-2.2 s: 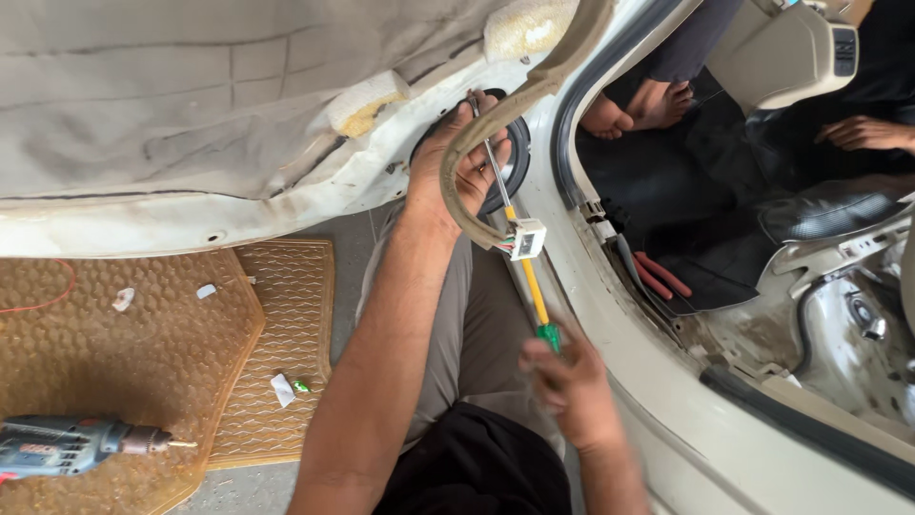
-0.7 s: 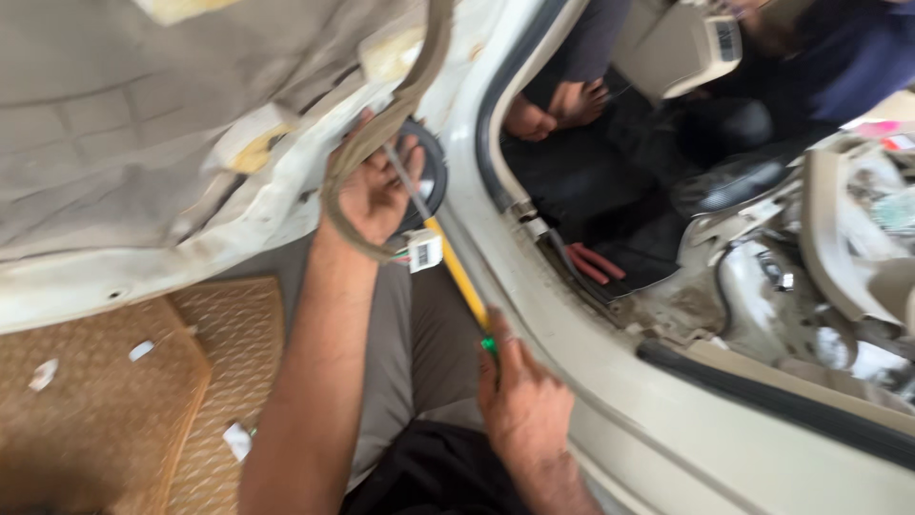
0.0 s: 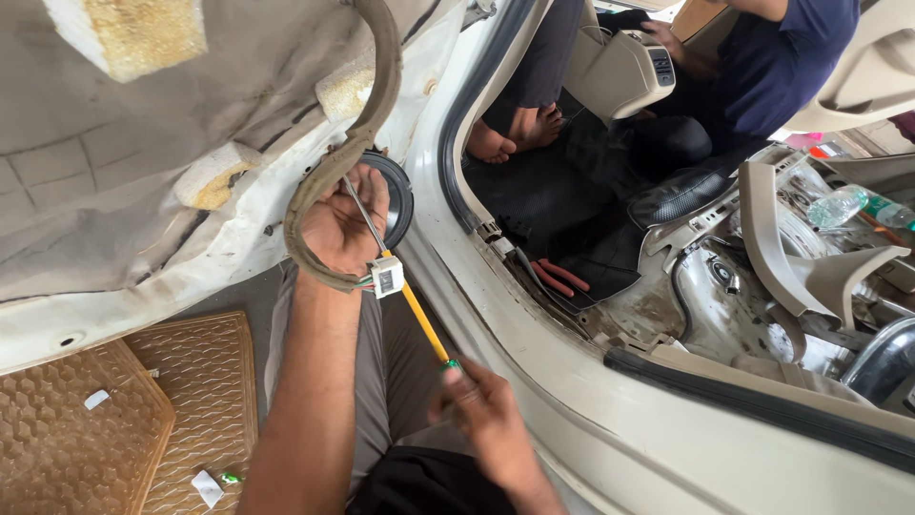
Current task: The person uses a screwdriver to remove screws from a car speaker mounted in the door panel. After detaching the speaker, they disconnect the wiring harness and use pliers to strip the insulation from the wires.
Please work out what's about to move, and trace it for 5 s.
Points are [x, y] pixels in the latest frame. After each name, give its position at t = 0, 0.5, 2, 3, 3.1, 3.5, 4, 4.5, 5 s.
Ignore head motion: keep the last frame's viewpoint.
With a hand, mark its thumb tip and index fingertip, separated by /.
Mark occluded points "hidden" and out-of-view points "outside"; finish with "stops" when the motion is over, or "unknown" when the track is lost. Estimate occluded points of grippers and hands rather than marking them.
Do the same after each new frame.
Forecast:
green and yellow screwdriver: [415, 308] [439, 332] [530, 267] stops
round black car speaker: [369, 203] [369, 203] [368, 218] [392, 259] [390, 263] [365, 274] [341, 269] [332, 272] [318, 290]
left hand: [319, 152]/[335, 144] [381, 155]/[399, 163] [335, 238]/[313, 227] [354, 282]/[340, 266] [356, 291]/[343, 273] [337, 320]/[339, 290] [339, 332]/[332, 292] [298, 280]/[296, 253] [305, 288]/[297, 257]
right hand: [437, 374]/[436, 354] [457, 393]/[455, 389] [501, 259]/[557, 252] [433, 238]/[423, 238] [426, 242]/[413, 245] [404, 246]/[381, 260] [349, 267]/[342, 259] [335, 264]/[333, 265] [324, 268]/[321, 260]

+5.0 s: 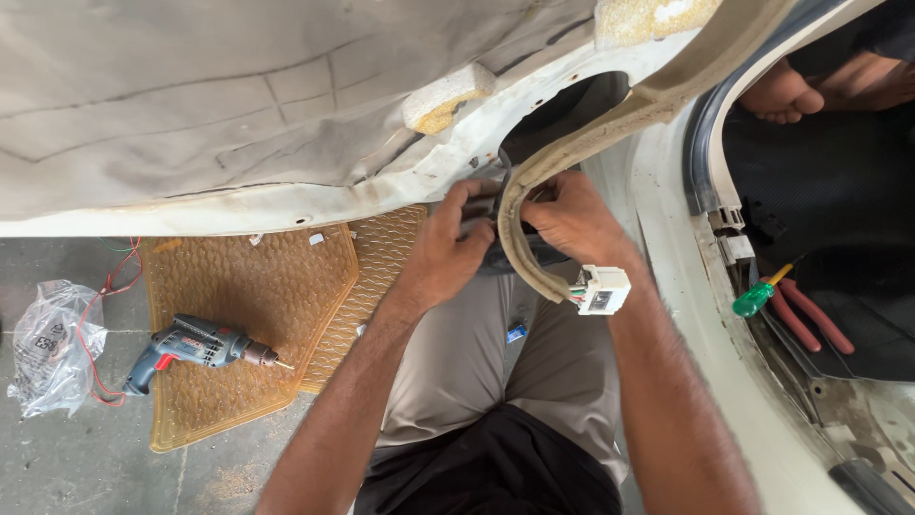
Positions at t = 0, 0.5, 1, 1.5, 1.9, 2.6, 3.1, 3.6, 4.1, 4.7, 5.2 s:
round black car speaker: [500, 236] [506, 258] [510, 259] [508, 262] [515, 251] [517, 207] [515, 221] [505, 250] stops
left hand: [488, 225]/[491, 188] [496, 220]/[506, 221] [415, 180]/[428, 177] [330, 291]/[300, 279] [462, 241]/[482, 236] [472, 205]/[474, 188] [474, 251]/[473, 242] [482, 276]/[474, 262] [487, 276]/[472, 263] [480, 271]/[467, 260] [479, 268]/[467, 261]
right hand: [513, 208]/[512, 197] [514, 218]/[520, 203] [556, 203]/[542, 204] [559, 224]/[543, 213] [552, 215]/[546, 207] [571, 166]/[546, 152] [560, 204]/[539, 184] [540, 229]/[521, 217] [538, 230]/[527, 222] [540, 219]/[538, 210] [548, 198]/[556, 204]

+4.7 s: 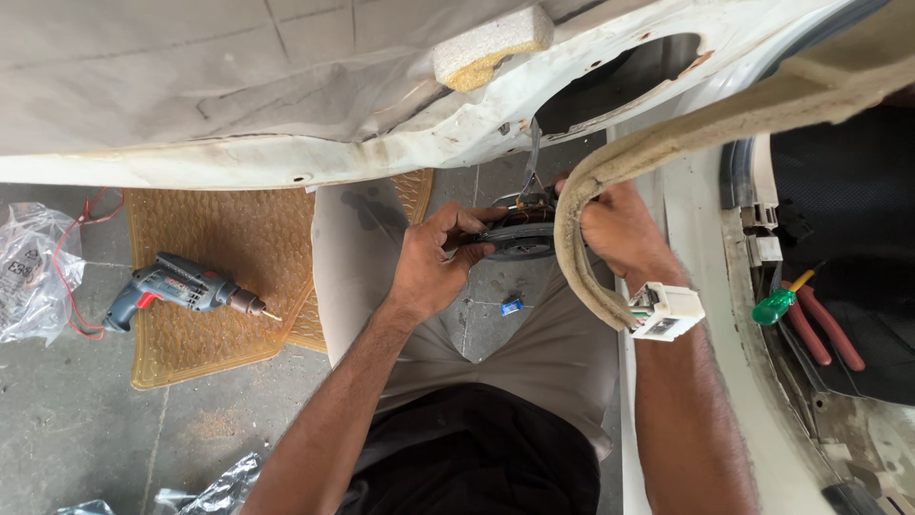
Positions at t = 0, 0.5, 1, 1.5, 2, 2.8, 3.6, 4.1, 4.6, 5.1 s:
black tape scrap: hidden [561, 186] [536, 220] [512, 254] [488, 289] stops
left hand: [490, 247]/[477, 234] [489, 243]/[477, 234] [475, 243]/[470, 229] [482, 249]/[471, 239] [478, 245]/[471, 233] [483, 246]/[474, 237] [468, 237]/[467, 224] stops
right hand: [560, 196]/[559, 185] [573, 174]/[580, 181] [677, 141]/[672, 133] [638, 183]/[630, 182] [560, 202]/[544, 187] [552, 208]/[547, 195] [528, 179]/[528, 186] [540, 191]/[534, 192] [533, 201]/[534, 191] [519, 198]/[525, 192]

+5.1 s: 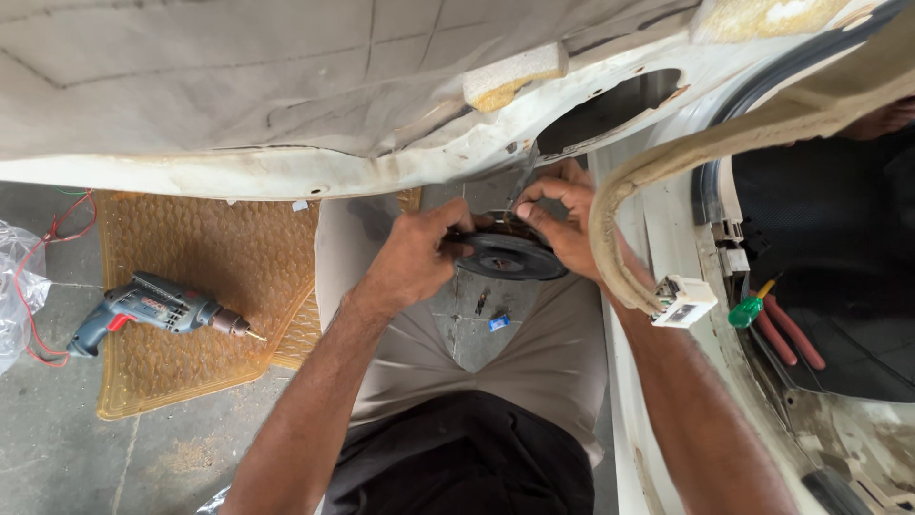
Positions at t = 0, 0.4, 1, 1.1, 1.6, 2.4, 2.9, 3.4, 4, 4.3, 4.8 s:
round black car speaker: [505, 253] [506, 248] [507, 239] [507, 240] [516, 266] [504, 239] [511, 260] [505, 283] [474, 276] [469, 275] [493, 278]
left hand: [466, 249]/[462, 234] [463, 251]/[471, 237] [470, 266]/[479, 249] [474, 267]/[483, 250] [481, 257]/[476, 241] [471, 259]/[482, 242] [481, 257]/[481, 244] [484, 239]/[487, 215] [477, 205]/[501, 201] [477, 212]/[502, 209] [475, 200]/[495, 191]
right hand: [515, 213]/[520, 207] [545, 198]/[552, 190] [553, 232]/[549, 216] [537, 232]/[532, 217] [534, 228]/[520, 223] [518, 225]/[519, 216] [522, 224]/[525, 223] [517, 225]/[515, 224] [510, 233]/[499, 214] [504, 231]/[498, 212] [517, 231]/[510, 222]

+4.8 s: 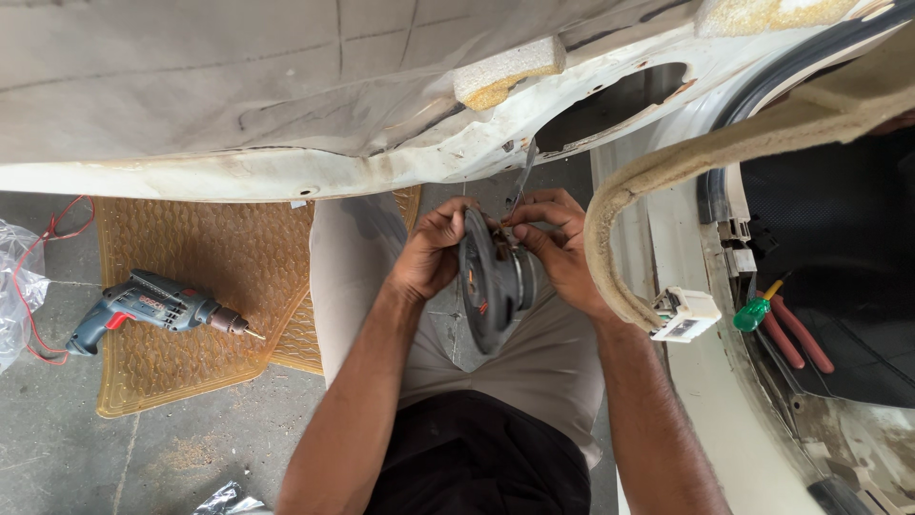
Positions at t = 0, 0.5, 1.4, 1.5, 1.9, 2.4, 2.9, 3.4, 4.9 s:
round black car speaker: [490, 280] [485, 266] [491, 254] [493, 255] [490, 237] [498, 263] [497, 272] [496, 238] [492, 267]
gray speaker wire: [525, 173] [521, 180] [525, 183] [527, 182] [530, 171] [533, 156] [534, 152] hidden [535, 163]
left hand: [472, 199]/[493, 191] [458, 236]/[473, 227] [468, 245]/[482, 230] [469, 248]/[487, 232] [477, 263]/[492, 249] [468, 246]/[482, 231] [462, 225]/[480, 219] [477, 252]/[492, 237] [466, 234]/[478, 221]
right hand: [516, 231]/[509, 222] [528, 226]/[523, 212] [535, 212]/[524, 215] [530, 216]/[525, 218] [500, 215]/[526, 202] [532, 210]/[512, 199] [546, 210]/[515, 204] [520, 214]/[523, 205] [530, 214]/[518, 204]

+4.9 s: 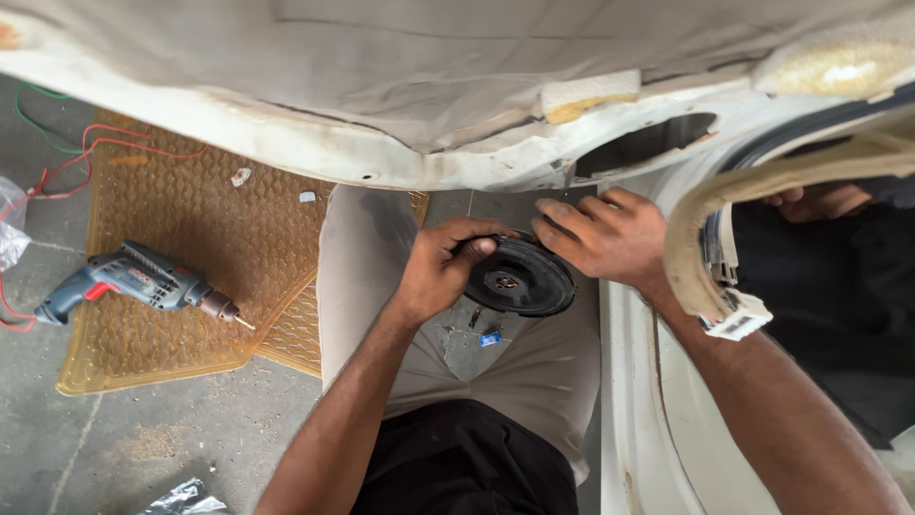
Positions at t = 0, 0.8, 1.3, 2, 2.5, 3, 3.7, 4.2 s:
round black car speaker: [515, 276] [509, 242] [514, 260] [516, 260] [519, 260] [519, 261] [520, 262] [505, 343]
gray speaker wire: [566, 186] [571, 176] [575, 180] [559, 198] [559, 197] [560, 195] [561, 194] [582, 196]
left hand: [494, 243]/[507, 231] [477, 251]/[501, 237] [492, 246]/[507, 232] [492, 253]/[506, 240] [493, 256]/[505, 241] [493, 258]/[506, 245] [497, 260]/[509, 248] [488, 301]/[500, 295]
right hand: [557, 231]/[547, 220] [545, 223]/[538, 215] [552, 236]/[532, 223] [587, 264]/[538, 233] [570, 280]/[539, 235] [561, 275]/[540, 230] [541, 234]/[540, 234] [540, 265]/[533, 258]

